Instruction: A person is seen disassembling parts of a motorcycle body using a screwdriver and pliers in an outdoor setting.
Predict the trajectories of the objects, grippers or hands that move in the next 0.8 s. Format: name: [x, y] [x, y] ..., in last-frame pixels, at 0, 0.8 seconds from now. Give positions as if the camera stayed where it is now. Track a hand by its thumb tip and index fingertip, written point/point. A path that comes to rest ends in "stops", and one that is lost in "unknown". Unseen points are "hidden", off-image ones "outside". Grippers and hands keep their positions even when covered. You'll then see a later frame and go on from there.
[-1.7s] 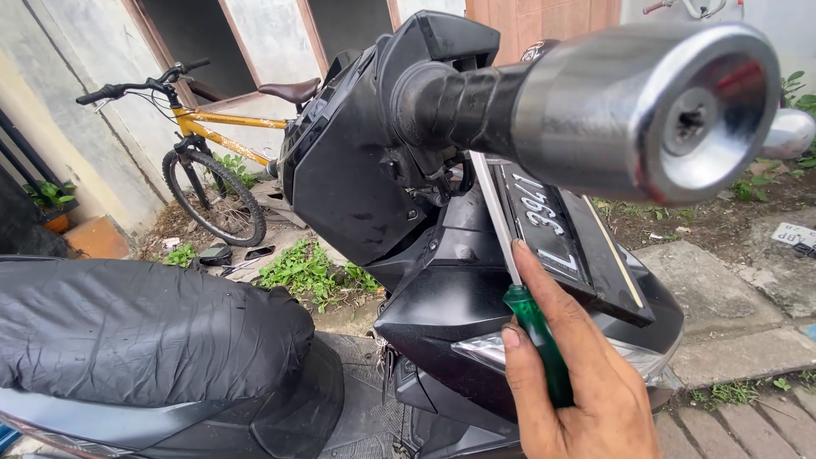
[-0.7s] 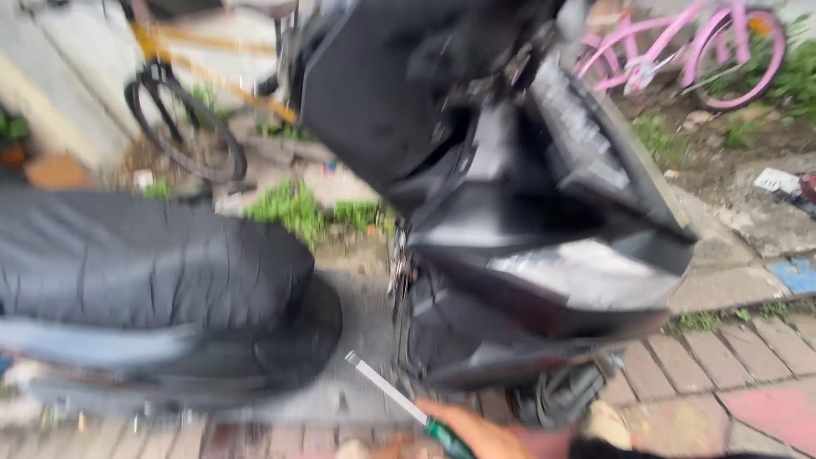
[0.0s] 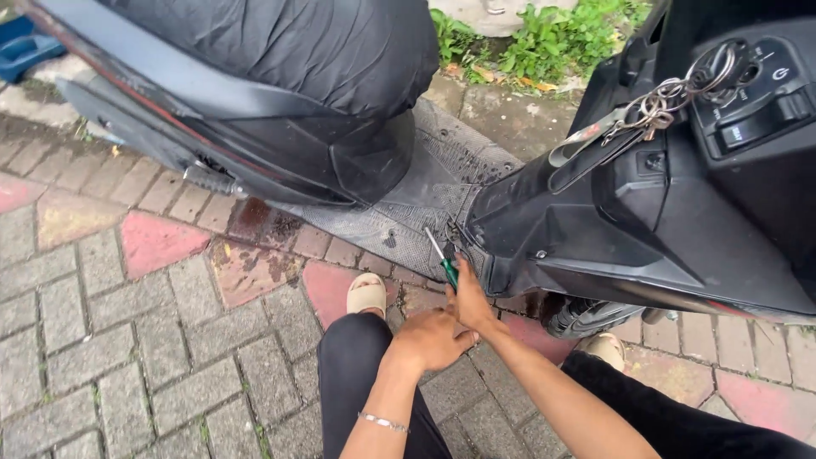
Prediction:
green-handled screwdriver: [445, 263] [440, 225]
left hand: [476, 333]/[455, 321] [459, 330]/[438, 315]
right hand: [448, 286]/[458, 253] [437, 243]/[448, 221]

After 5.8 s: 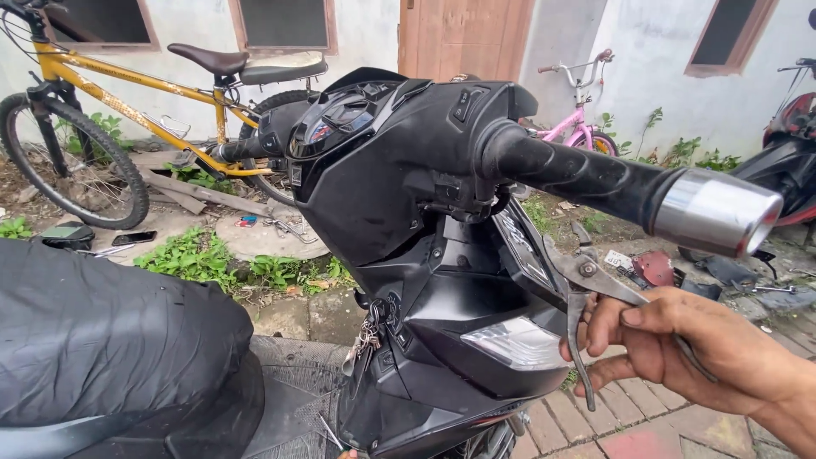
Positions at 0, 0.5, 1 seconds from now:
metal pliers: [597, 283] [569, 267] [561, 234]
right hand: [618, 307]/[599, 347] [596, 285]/[549, 309] [571, 272]/[600, 297]

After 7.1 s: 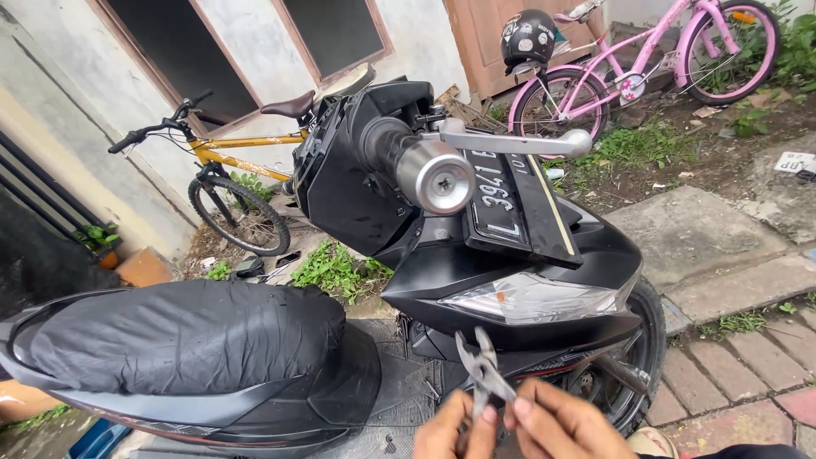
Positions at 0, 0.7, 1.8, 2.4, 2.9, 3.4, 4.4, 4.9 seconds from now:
metal pliers: [485, 375] [444, 232] [456, 216] [459, 219] [431, 206] [446, 204] [453, 201] hidden
left hand: [493, 410]/[480, 439] [423, 226]/[434, 259] [425, 202]/[425, 233] [424, 195]/[462, 216] [426, 200]/[457, 226] [451, 205]/[473, 221] [453, 193]/[468, 224] [466, 191]/[472, 227]
right hand: [516, 408]/[512, 429] [472, 224]/[437, 238] [490, 220]/[469, 193] [435, 252]/[458, 199] [468, 242]/[474, 215] [484, 241]/[480, 229] [511, 228]/[514, 206] [552, 212]/[548, 225]

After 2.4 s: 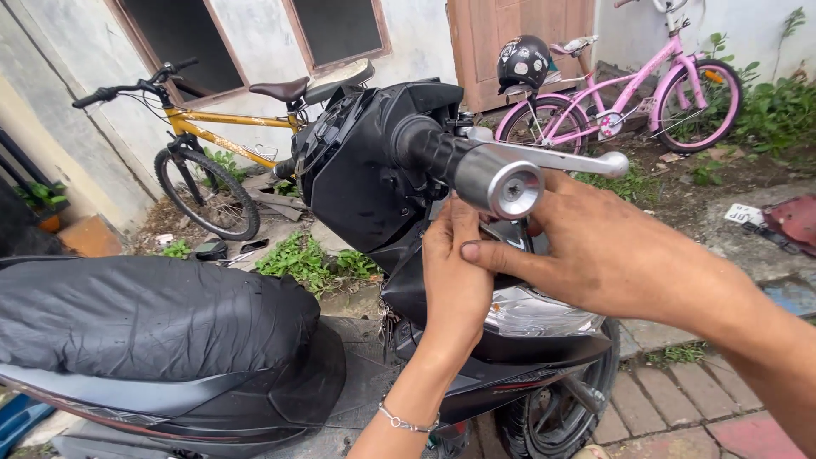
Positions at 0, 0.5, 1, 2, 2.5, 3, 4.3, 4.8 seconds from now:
metal pliers: [491, 227] [461, 210] [473, 210] [480, 209] hidden hidden [480, 225] [426, 209]
left hand: [458, 199]/[492, 224] [460, 204]/[487, 233] [480, 212]/[500, 230] [487, 200]/[498, 233] [497, 200]/[500, 236] [516, 205]/[529, 206] [488, 228]/[519, 260] [427, 211]/[444, 255]
right hand: [471, 256]/[489, 207] [498, 251]/[500, 225] [511, 251]/[501, 238] [536, 242]/[538, 221] [573, 231]/[567, 243] [534, 245]/[524, 173] [516, 278]/[524, 229] [446, 267]/[469, 265]

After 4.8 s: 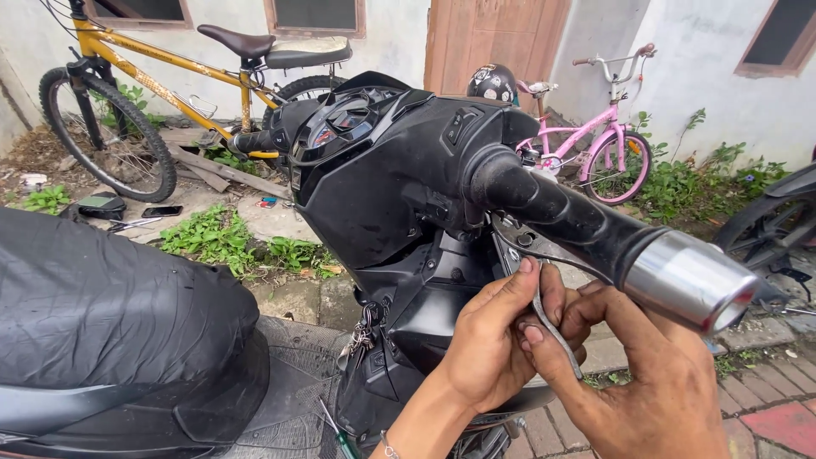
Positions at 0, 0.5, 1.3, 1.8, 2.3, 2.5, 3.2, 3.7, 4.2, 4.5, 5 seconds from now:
metal pliers: [525, 255] [513, 245] [560, 256] [562, 257] [563, 258] [564, 263] [524, 251] [526, 248] [545, 247] [548, 250] [553, 255]
left hand: [533, 260]/[549, 317] [520, 245]/[537, 303] [569, 252]/[595, 297] [595, 254]/[635, 232] [631, 277]/[631, 312] [585, 280]/[611, 327] [524, 255]/[544, 313] [531, 249]/[551, 301] [575, 248]/[594, 289] [569, 263]/[581, 280] [575, 272]/[602, 315]
right hand: [540, 329]/[572, 332] [529, 310]/[564, 313] [583, 302]/[599, 280] [620, 248]/[595, 222] [624, 315]/[621, 282] [604, 334]/[621, 340] [536, 329]/[570, 336] [547, 312]/[570, 330] [600, 293]/[622, 244] [607, 300]/[622, 250] [596, 335]/[609, 315]

